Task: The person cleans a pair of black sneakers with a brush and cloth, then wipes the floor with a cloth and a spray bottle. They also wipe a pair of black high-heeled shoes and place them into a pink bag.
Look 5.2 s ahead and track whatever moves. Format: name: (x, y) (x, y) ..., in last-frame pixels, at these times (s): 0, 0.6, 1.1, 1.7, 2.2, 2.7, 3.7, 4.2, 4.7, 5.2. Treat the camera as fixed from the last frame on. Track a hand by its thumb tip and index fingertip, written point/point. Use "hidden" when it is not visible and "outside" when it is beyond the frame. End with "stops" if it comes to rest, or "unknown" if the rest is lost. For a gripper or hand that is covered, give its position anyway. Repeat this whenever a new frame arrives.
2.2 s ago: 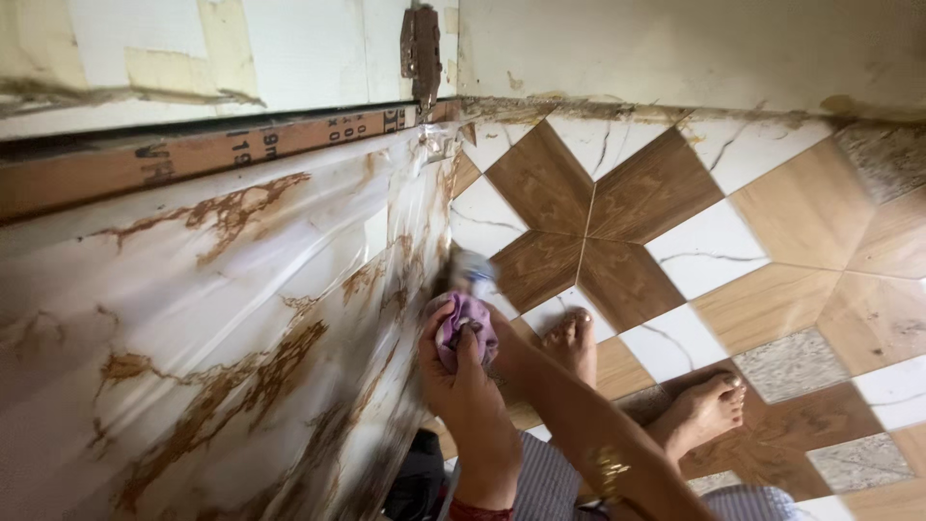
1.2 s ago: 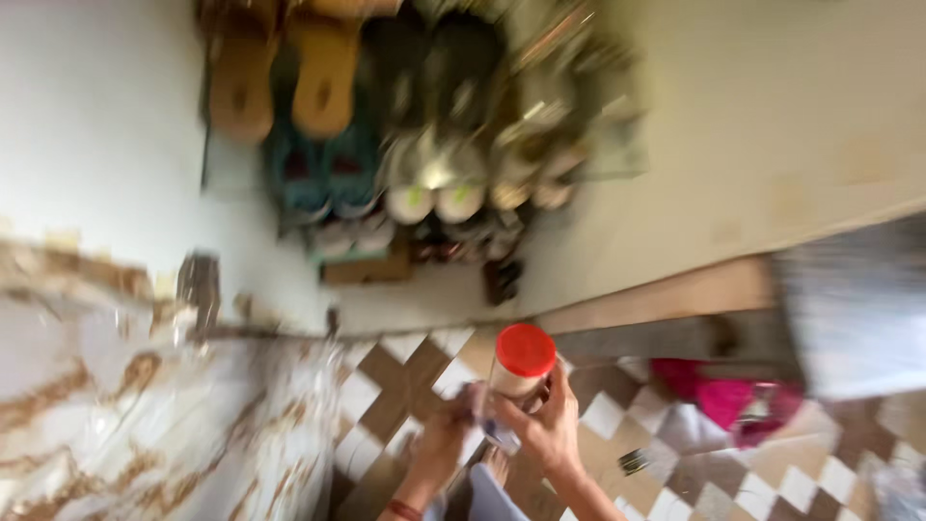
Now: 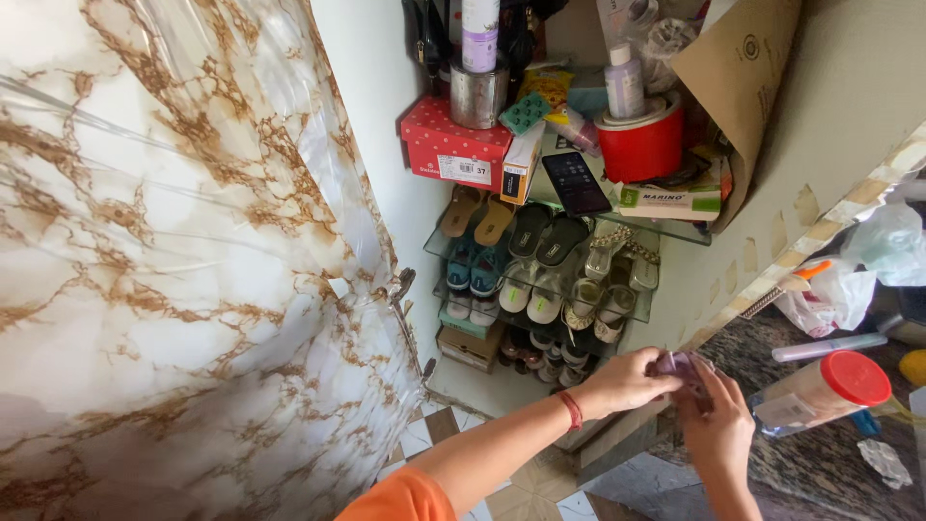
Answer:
light purple cloth: (680, 372) (696, 427) stops
tall lavender bottle with white cap: (479, 32) (479, 32) (479, 32) (479, 32) (479, 32) (479, 32) (405, 63) (419, 89) (400, 120) hidden
black high-heeled sandal with pearl strap: (430, 43) (430, 43) (430, 43) (446, 70) (429, 31) (406, 34) (287, 103) (263, 110) (335, 161) (535, 381)
left hand: (676, 386)/(668, 372) (475, 233)/(466, 217) (440, 125)/(397, 109) (470, 94)/(451, 86) (454, 65)/(434, 62) (433, 65)/(416, 68) (348, 152)/(329, 141) (347, 165)/(325, 151) (385, 220)/(371, 203) (479, 325)/(520, 342)
right hand: (684, 393)/(699, 365) (619, 328)/(640, 293) (475, 168)/(538, 128) (464, 156)/(538, 130) (469, 149)/(544, 127) (467, 146)/(545, 132) (412, 101)/(453, 73) (426, 118)/(471, 78) (460, 214)/(490, 204) (579, 382)/(580, 384)

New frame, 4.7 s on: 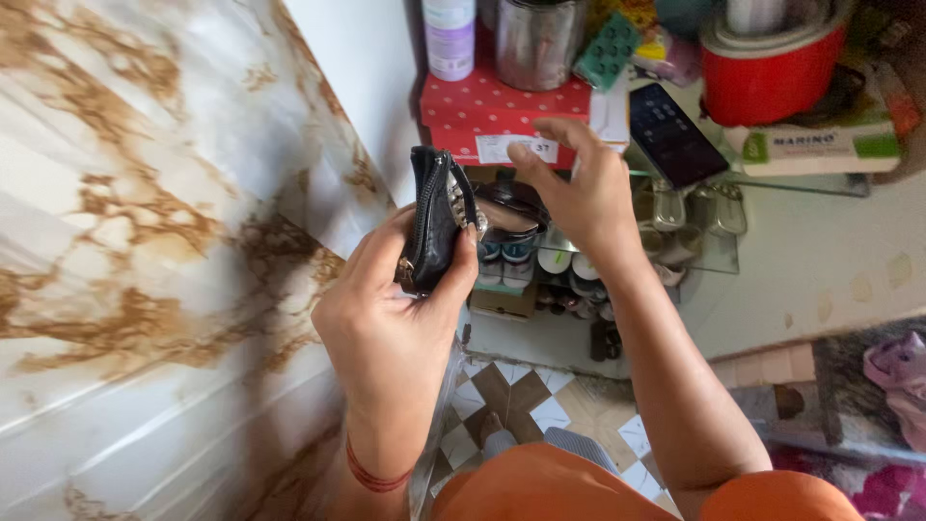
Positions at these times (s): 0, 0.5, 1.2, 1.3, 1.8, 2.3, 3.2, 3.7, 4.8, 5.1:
light purple cloth: (900, 379) (900, 379) (824, 328) (717, 320) (585, 405) (572, 343) (572, 361) (583, 381) (574, 425) (573, 424)
black high-heeled sandal with pearl strap: (456, 217) (637, 347) (607, 393) (601, 387) (568, 391) (564, 424) (556, 360) (539, 345) (524, 355) (542, 364)
left hand: (467, 232)/(434, 211) (597, 316)/(631, 306) (576, 377)/(601, 376) (573, 375)/(597, 374) (546, 387)/(559, 397) (551, 390)/(567, 397) (540, 353)/(554, 363) (529, 340)/(541, 344) (515, 350)/(496, 371) (531, 348)/(492, 374)
right hand: (521, 161)/(551, 132) (685, 319)/(683, 319) (817, 357)/(817, 333) (711, 363)/(714, 338) (591, 442)/(569, 430) (597, 346)/(577, 325) (590, 365)/(588, 323) (607, 379)/(597, 352) (566, 404)/(572, 399) (573, 396)/(578, 393)

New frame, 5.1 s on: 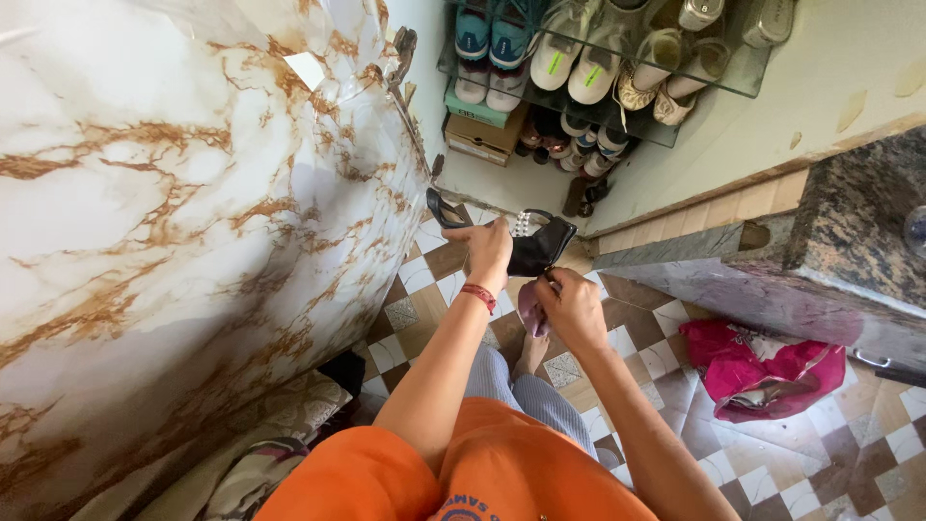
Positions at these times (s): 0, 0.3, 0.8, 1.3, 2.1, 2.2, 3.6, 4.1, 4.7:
light purple cloth: (532, 307) (531, 315) (558, 307) (547, 264) (603, 258) (575, 288) (745, 33) (748, 8) (742, 1)
black high-heeled sandal with pearl strap: (514, 239) (512, 241) (509, 258) (519, 240) (532, 211) (538, 205) outside outside outside
left hand: (505, 220)/(456, 242) (506, 214)/(433, 223) (496, 249)/(446, 246) (507, 219)/(481, 245) (512, 196)/(525, 178) (514, 191)/(533, 178) (632, 139)/(638, 132) (609, 149)/(619, 146) (585, 164)/(589, 162)
right hand: (540, 277)/(546, 275) (538, 291)/(548, 293) (558, 272)/(568, 279) (529, 287)/(521, 280) (619, 239)/(606, 215) (592, 272)/(578, 243) outside outside outside

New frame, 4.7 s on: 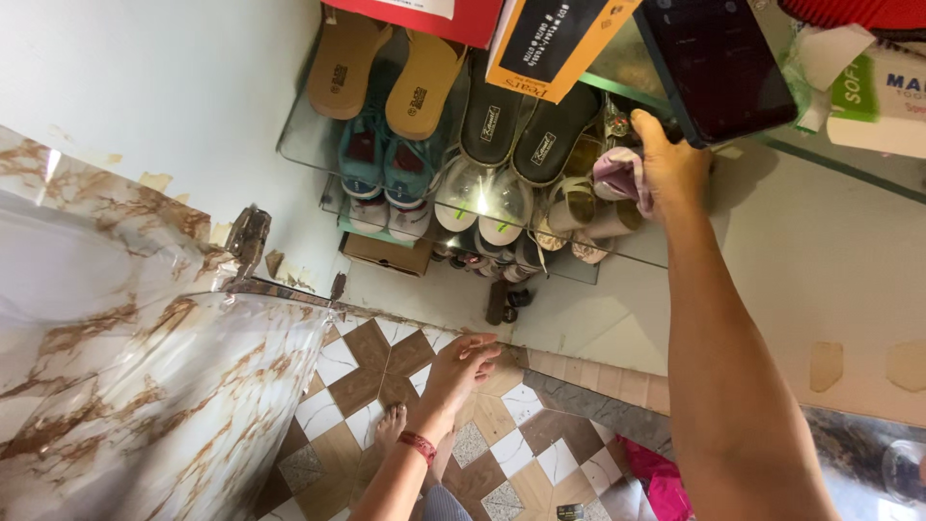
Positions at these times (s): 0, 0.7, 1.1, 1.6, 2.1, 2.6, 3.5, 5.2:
light purple cloth: (619, 177) (607, 240) (502, 324) (601, 340) outside hidden hidden hidden
black high-heeled sandal with pearl strap: (668, 130) (627, 108) hidden hidden hidden hidden hidden hidden
white and orange soap box: (557, 43) (557, 43) (557, 43) (557, 43) (557, 43) (557, 43) outside hidden
left hand: (489, 348)/(494, 339) (472, 345)/(478, 332) (511, 318)/(514, 303) (346, 508)/(358, 336) unknown
right hand: (637, 117)/(653, 118) (607, 210)/(654, 174) (531, 300)/(533, 266) (691, 224)/(659, 80) unknown

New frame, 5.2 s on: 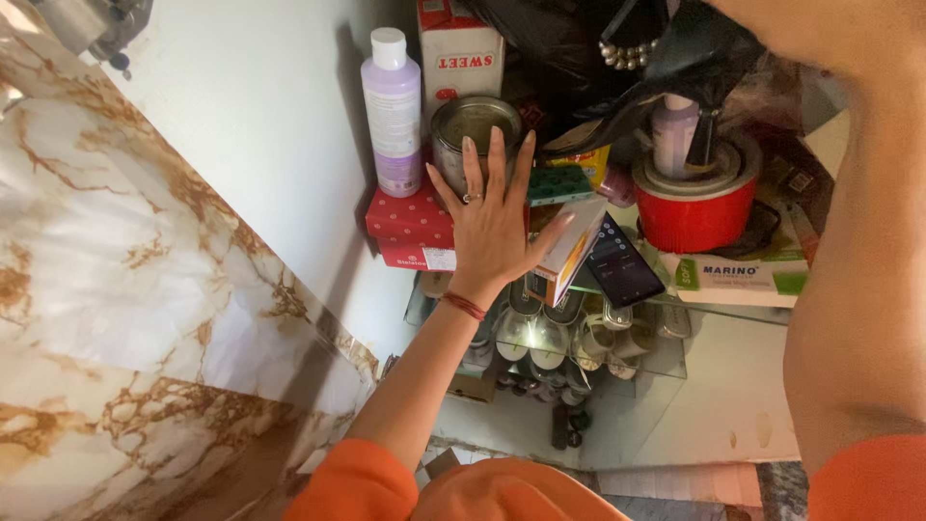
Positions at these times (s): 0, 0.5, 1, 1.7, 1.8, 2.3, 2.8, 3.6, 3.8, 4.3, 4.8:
white and orange soap box: (567, 252) (533, 211) stops
left hand: (567, 218)/(527, 138) (553, 285)/(511, 187) (519, 416)/(489, 381) outside outside outside outside outside outside outside outside

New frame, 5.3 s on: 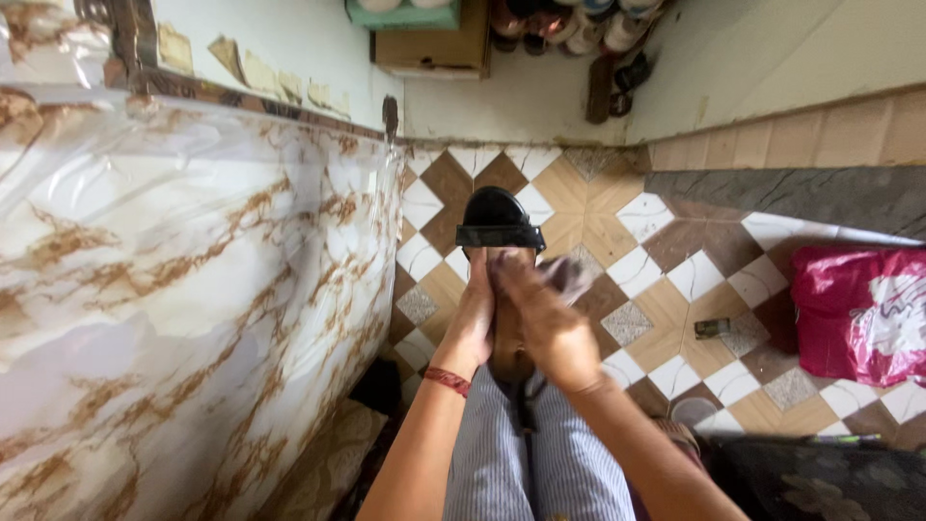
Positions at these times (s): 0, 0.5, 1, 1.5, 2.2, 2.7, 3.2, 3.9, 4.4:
light purple cloth: (550, 275) (539, 279) (554, 296) (684, 316) outside outside outside outside outside
black high-heeled sandal with pearl strap: hidden hidden hidden hidden hidden (854, 315) (682, 365) (606, 355) (808, 442)
black high-heeled sandal with pearls and loose toe strap: (506, 297) (526, 300) (514, 279) outside outside (792, 427) (605, 508) (524, 417) outside
left hand: (480, 253)/(514, 259) (493, 251)/(523, 250) (472, 231)/(507, 227) outside unknown
right hand: (545, 311)/(528, 281) (558, 298)/(549, 282) (589, 298)/(580, 279) (917, 193)/(732, 208) outside outside/(783, 499) (749, 450)/(692, 456) outside outside

